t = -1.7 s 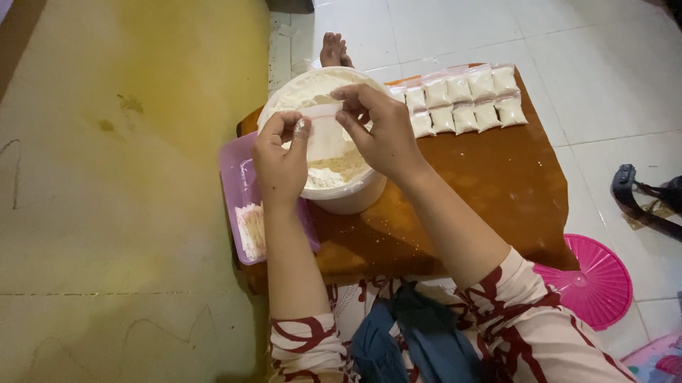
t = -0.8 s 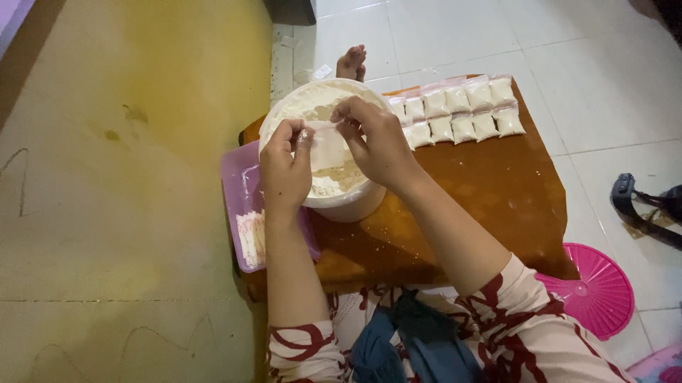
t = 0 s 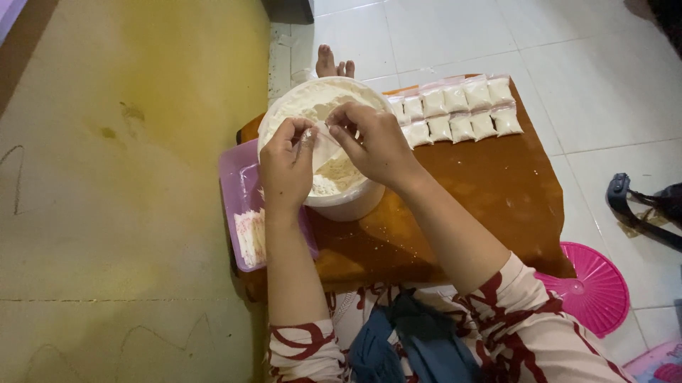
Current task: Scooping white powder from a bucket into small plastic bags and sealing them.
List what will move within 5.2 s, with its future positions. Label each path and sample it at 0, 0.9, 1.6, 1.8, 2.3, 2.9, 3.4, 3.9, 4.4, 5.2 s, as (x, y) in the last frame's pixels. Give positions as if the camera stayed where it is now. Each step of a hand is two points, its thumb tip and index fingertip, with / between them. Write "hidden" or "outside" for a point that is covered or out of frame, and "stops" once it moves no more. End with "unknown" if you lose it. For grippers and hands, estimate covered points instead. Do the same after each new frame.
small clear plastic zip bag: (323, 147) (324, 137) (323, 140) (323, 141) (325, 139) (330, 135) (326, 134) (326, 129) (320, 133) (327, 143)
left hand: (311, 129)/(317, 130) (319, 143)/(323, 138) (318, 140)/(324, 136) (318, 142)/(326, 137) (322, 141)/(328, 140) (328, 143)/(330, 141) (321, 145)/(322, 143) (314, 145)/(322, 133) (330, 146)/(311, 101) (349, 148)/(325, 127)
right hand: (334, 130)/(333, 126) (329, 140)/(335, 123) (327, 143)/(333, 126) (327, 141)/(333, 127) (329, 145)/(332, 128) (336, 143)/(336, 121) (346, 133)/(335, 141) (337, 130)/(344, 133) (339, 128)/(341, 141) (330, 133)/(341, 155)

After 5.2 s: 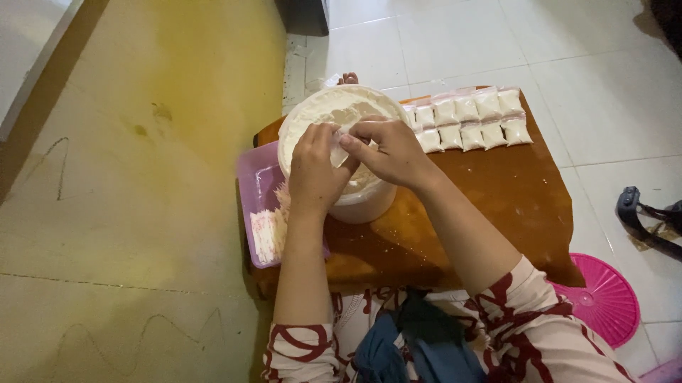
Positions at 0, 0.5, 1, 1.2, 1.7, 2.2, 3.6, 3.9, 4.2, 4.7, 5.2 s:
small clear plastic zip bag: (340, 147) (340, 140) (342, 139) (341, 138) (343, 136) (340, 140) (290, 137) (301, 138) (317, 138) stops
long metal spoon: hidden hidden hidden hidden hidden hidden (336, 125) (356, 119) (374, 123) (351, 126) (351, 129)
left hand: (361, 152)/(338, 132) (350, 157)/(334, 140) (349, 156)/(335, 140) (352, 155)/(335, 128) (354, 155)/(335, 135) (351, 155)/(333, 142) (316, 131)/(297, 123) (327, 135)/(309, 131) (337, 140)/(317, 146) (340, 141)/(324, 143) (341, 143)/(324, 142)
right hand: (344, 137)/(353, 159) (336, 159)/(346, 154) (337, 155)/(350, 148) (338, 153)/(350, 149) (338, 160)/(351, 152) (333, 167)/(347, 156) (336, 110)/(338, 111) (364, 85)/(366, 92) (385, 85)/(386, 93) (353, 106)/(355, 106) (348, 106)/(351, 107)

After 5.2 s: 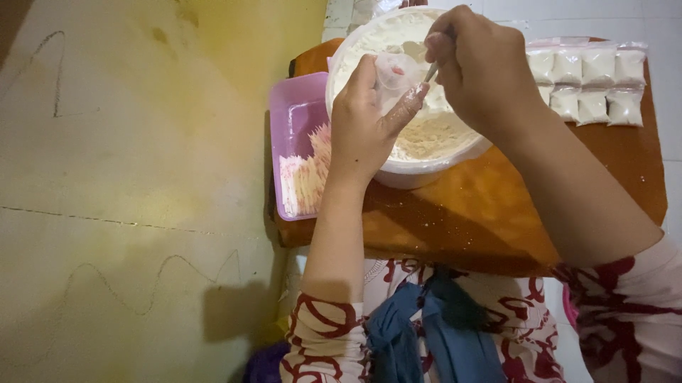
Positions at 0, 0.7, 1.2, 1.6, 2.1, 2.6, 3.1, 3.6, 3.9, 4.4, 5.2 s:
small clear plastic zip bag: (395, 80) (410, 85) (411, 91) (405, 89) (390, 82) (391, 82) (393, 82) (394, 81) (401, 85) (410, 92) (402, 83)
long metal spoon: (432, 71) (496, 24) (486, 33) (452, 70) (464, 65) (431, 76) (445, 84) (460, 74) (484, 54) (500, 28) (509, 40)
left hand: (425, 90)/(397, 86) (434, 98)/(401, 84) (437, 102)/(402, 99) (437, 96)/(409, 87) (423, 87)/(397, 79) (423, 88)/(398, 83) (426, 91)/(399, 86) (426, 90)/(400, 85) (430, 93)/(400, 96) (433, 106)/(400, 100) (429, 97)/(396, 94)
right hand: (435, 37)/(438, 39) outside outside (520, 41)/(527, 53) (509, 8)/(503, 22) (437, 51)/(439, 54) (485, 16)/(475, 29) outside/(495, 25) outside outside outside

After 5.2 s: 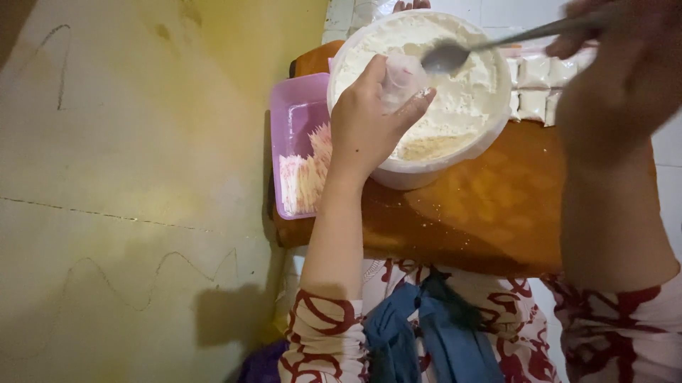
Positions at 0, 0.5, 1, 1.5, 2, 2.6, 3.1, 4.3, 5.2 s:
long metal spoon: (506, 40) (467, 83) (466, 89) (485, 74) (501, 37) (510, 56) (468, 88) (499, 44) (479, 85)
left hand: (429, 96)/(396, 92) (432, 95)/(397, 94) (430, 94)/(399, 93) (430, 95)/(399, 95) (434, 107)/(402, 106) (430, 93)/(399, 90) (429, 94)/(396, 96) (431, 106)/(400, 101) (429, 98)/(401, 89)
right hand: outside (510, 20)/(505, 32) (523, 16)/(512, 29) outside/(539, 18) outside (633, 10)/(599, 22) (512, 33)/(510, 42) outside (531, 30)/(529, 42)

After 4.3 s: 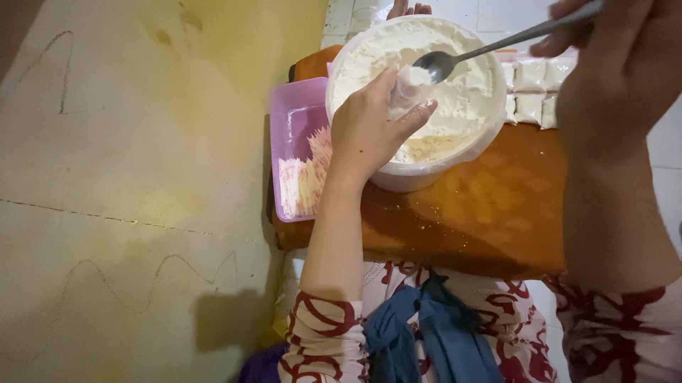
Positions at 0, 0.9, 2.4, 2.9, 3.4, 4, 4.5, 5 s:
small clear plastic zip bag: (409, 93) (405, 86) (412, 96) (408, 97) (406, 98) (384, 72) (388, 46) (397, 58)
long metal spoon: (498, 45) (478, 85) (503, 47) (453, 85) (448, 85) (474, 61) (450, 86) (453, 93)
left hand: (431, 106)/(400, 101) (429, 98)/(400, 90) (432, 110)/(406, 105) (431, 114)/(402, 87) (410, 116)/(395, 81) (403, 70)/(383, 62) (418, 57)/(387, 45) (425, 68)/(392, 65)
right hand: outside (530, 32)/(527, 43) outside (518, 77)/(522, 84) (508, 80)/(511, 80) (558, 3)/outside (488, 44)/(484, 52) (499, 34)/(490, 49)

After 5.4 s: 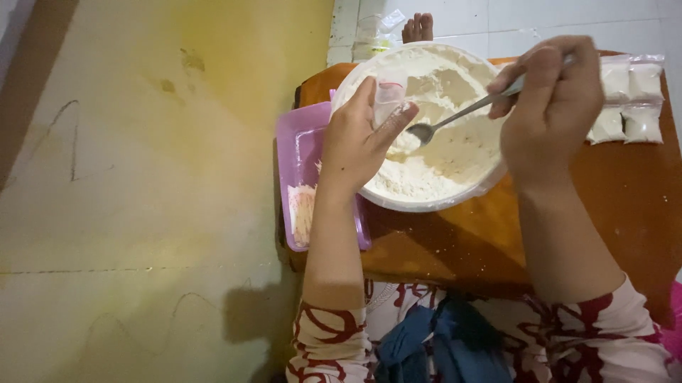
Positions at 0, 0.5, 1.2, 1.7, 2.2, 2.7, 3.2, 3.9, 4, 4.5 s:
small clear plastic zip bag: (388, 103) (402, 102) (401, 103) (386, 91) (391, 93) (387, 92) (400, 92) (397, 98) (398, 95) (383, 76)
long metal spoon: (467, 111) (527, 41) (438, 105) (465, 96) (443, 117) (450, 108) (520, 39) (444, 97) (450, 96) (455, 93)
left hand: (414, 105)/(386, 113) (418, 120)/(393, 117) (438, 120)/(407, 101) (418, 96)/(398, 96) (428, 102)/(397, 96) (421, 101)/(392, 98) (430, 113)/(388, 80) (432, 112)/(402, 94) (431, 108)/(405, 96) (411, 86)/(388, 70)
right hand: (549, 46)/(536, 55) outside (473, 89)/(485, 97) (535, 25)/(517, 36) (460, 68)/(464, 74) (504, 40)/(494, 51) outside (520, 52)/(519, 57) (520, 73)/(520, 71) (529, 26)/(512, 36)

